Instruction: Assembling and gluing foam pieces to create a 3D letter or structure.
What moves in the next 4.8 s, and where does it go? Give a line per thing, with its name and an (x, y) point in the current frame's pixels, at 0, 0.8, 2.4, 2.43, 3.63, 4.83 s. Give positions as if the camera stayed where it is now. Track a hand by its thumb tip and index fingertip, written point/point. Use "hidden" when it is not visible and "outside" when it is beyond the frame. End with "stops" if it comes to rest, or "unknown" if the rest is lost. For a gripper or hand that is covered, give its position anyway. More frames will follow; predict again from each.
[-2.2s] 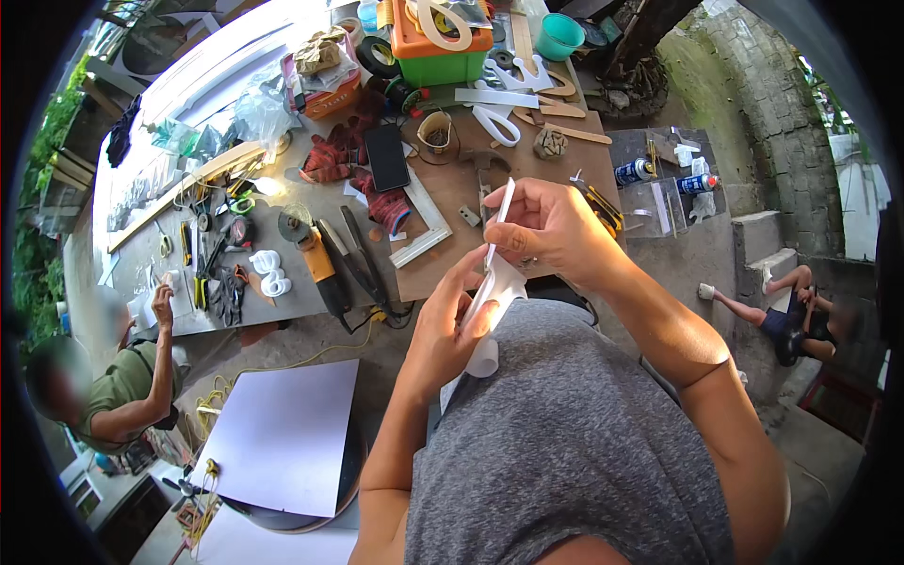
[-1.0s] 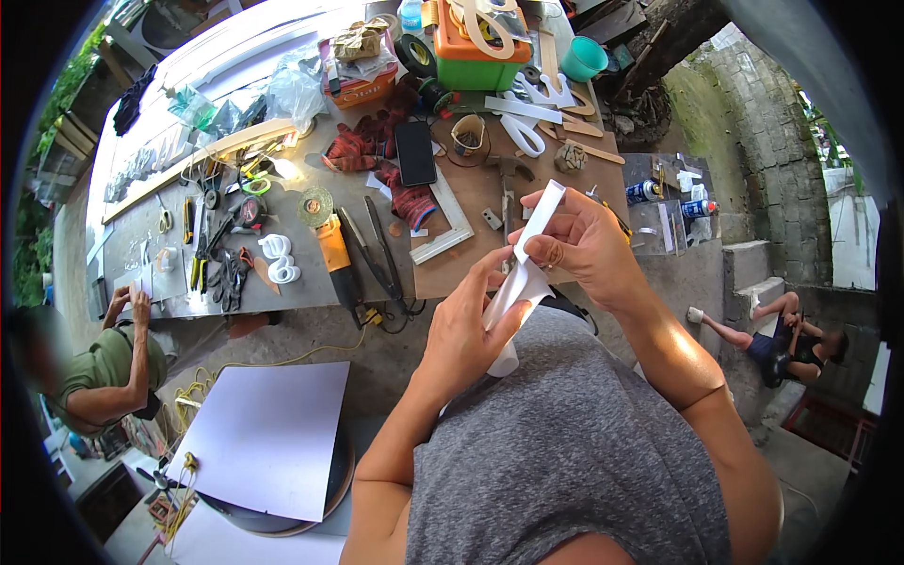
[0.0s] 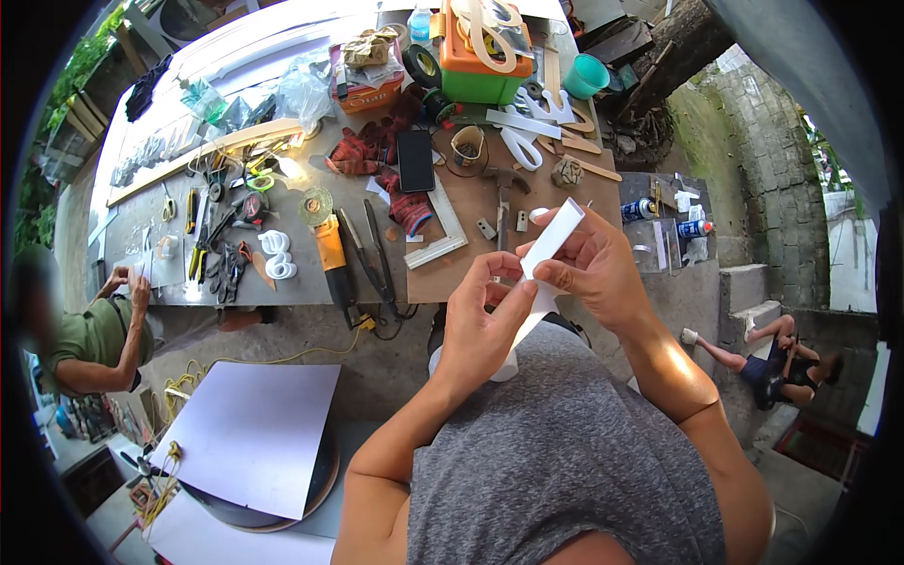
white foam letter with attached strip: (535, 292) (537, 300) (521, 290) (520, 290) (517, 289) (476, 268)
left hand: (530, 284)/(518, 265) (535, 296)/(520, 273) (513, 276)/(508, 259) (511, 275)/(508, 257) (508, 276)/(503, 258) (459, 242)/(467, 232)
right hand: (539, 264)/(540, 221) (543, 281)/(543, 234) (524, 262)/(521, 224) (524, 260)/(520, 224) (516, 264)/(516, 231) (527, 242)/(522, 210)

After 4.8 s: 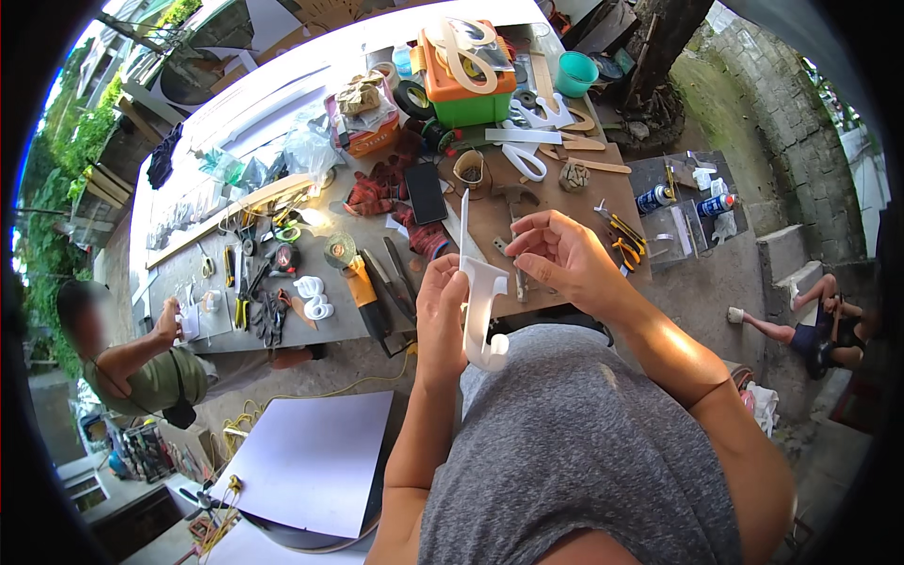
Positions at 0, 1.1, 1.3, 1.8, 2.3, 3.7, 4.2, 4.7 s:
white foam letter with attached strip: (479, 292) (502, 295) (508, 295) (514, 294) (517, 297) (576, 295) (618, 280) (638, 269)
left hand: (457, 272)/(466, 260) (487, 279)/(491, 267) (496, 282)/(494, 265) (512, 289)/(499, 269) (514, 294)/(502, 271) (574, 299)/(563, 275) (612, 263)/(612, 253) (627, 240)/(635, 245)
right hand: (519, 261)/(515, 230) (515, 262)/(508, 235) (513, 263)/(508, 232) (516, 276)/(512, 239) (520, 282)/(513, 246) (586, 289)/(584, 248) (662, 267)/(655, 243) (662, 306)/(652, 285)

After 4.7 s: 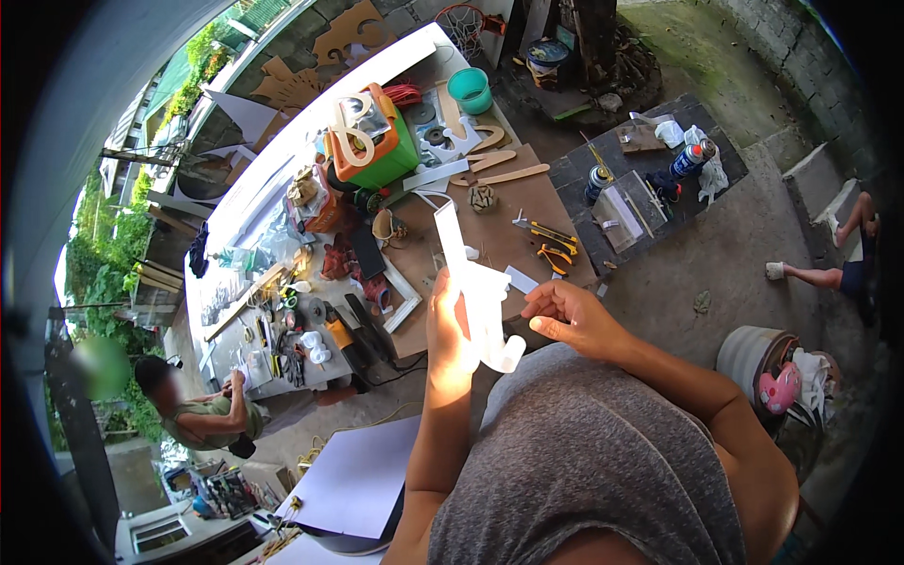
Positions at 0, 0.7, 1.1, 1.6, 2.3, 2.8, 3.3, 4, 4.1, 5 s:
white foam letter with attached strip: (479, 297) (458, 294) (420, 313) (414, 352) (421, 354) (471, 330) (524, 323) (535, 299) (533, 299) (457, 283)
teal plastic stool: hidden hidden hidden hidden hidden (469, 467) (469, 467) (469, 467) (497, 463) (448, 398)
left hand: (449, 274)/(477, 272) (432, 275)/(457, 272) (397, 296)/(416, 294) (402, 335)/(413, 331) (411, 338)/(423, 336) (454, 315)/(462, 306) (504, 305)/(508, 299) (523, 391)/(509, 389) (554, 416)/(536, 406) (516, 410)/(514, 406)
right hand: (532, 325)/(529, 302) (514, 315)/(515, 294) (519, 310)/(524, 290) (517, 307)/(523, 290) (538, 337)/(544, 317) (523, 338)/(519, 321) (535, 360)/(528, 337) (544, 332)/(537, 309) (542, 330)/(534, 307) (450, 316)/(465, 301)

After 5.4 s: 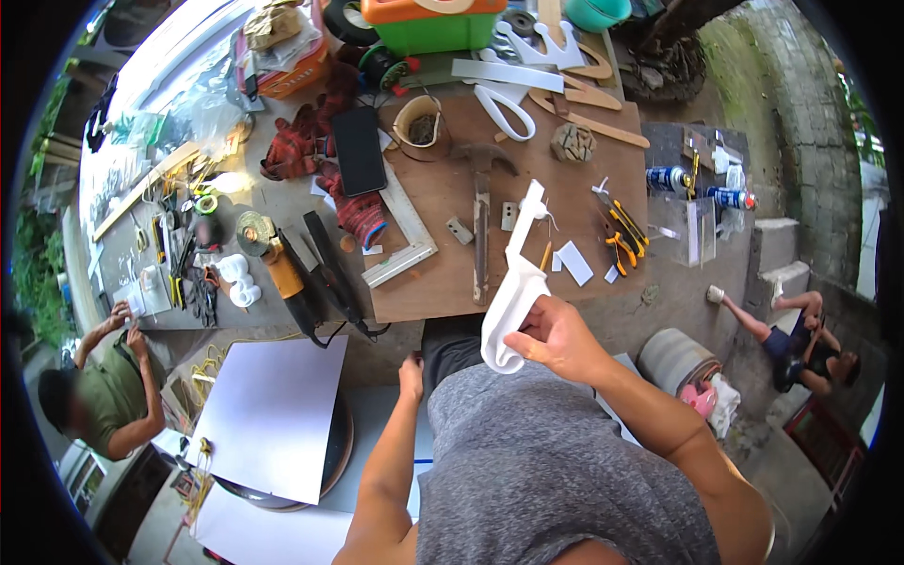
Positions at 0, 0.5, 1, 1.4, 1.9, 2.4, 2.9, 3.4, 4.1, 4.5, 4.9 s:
white foam letter with attached strip: (518, 288) (491, 308) (472, 315) (419, 287) (411, 277) (416, 277) (412, 282) (424, 282) stops
thin metal tool with wooden handle: (695, 167) (695, 167) (695, 167) (695, 167) (695, 167) (695, 167) (695, 167) (733, 266) (548, 254) (416, 221) (411, 216)
left hand: (423, 356)/(420, 355) (462, 355)/(445, 318) (452, 350)/(451, 323) (403, 309)/(398, 286) (395, 303)/(391, 284) (398, 302)/(394, 279) (392, 298)/(386, 282) (408, 290)/(403, 278) (409, 283)/(405, 272) (413, 276)/(410, 265) (413, 275)/(411, 263)
right hand: (506, 342)/(505, 307) (476, 351)/(479, 323) (465, 355)/(459, 333) (529, 326)/(531, 309) (577, 295)/(578, 284) (696, 220)/(703, 216) (690, 203)/(696, 198) (750, 241)/(752, 223) (490, 345)/(491, 327) (412, 307)/(427, 286) (409, 301)/(421, 277)

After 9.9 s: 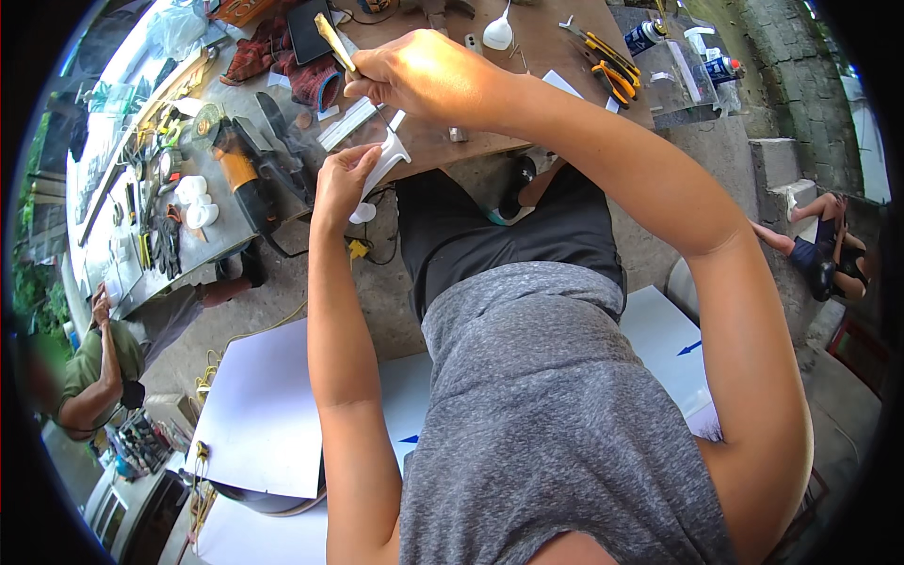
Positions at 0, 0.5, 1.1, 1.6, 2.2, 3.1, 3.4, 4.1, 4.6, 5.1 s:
white foam letter with attached strip: (388, 151) (389, 152) (389, 153) (388, 153) (388, 153) (388, 152) (389, 152) (373, 161) (365, 168) (361, 173)
thin metal tool with wooden handle: (347, 62) (347, 62) (342, 67) (344, 70) (342, 70) (338, 69) (398, 30) (667, 6) stops
right hand: (353, 97)/(370, 82) (352, 97)/(368, 81) (347, 101)/(361, 82) (352, 104)/(364, 86) (346, 103)/(361, 86) (345, 101)/(361, 85) (405, 8)/(398, 2) (705, 78)/(693, 60) (680, 75)/(684, 73) (670, 65)/(672, 62)

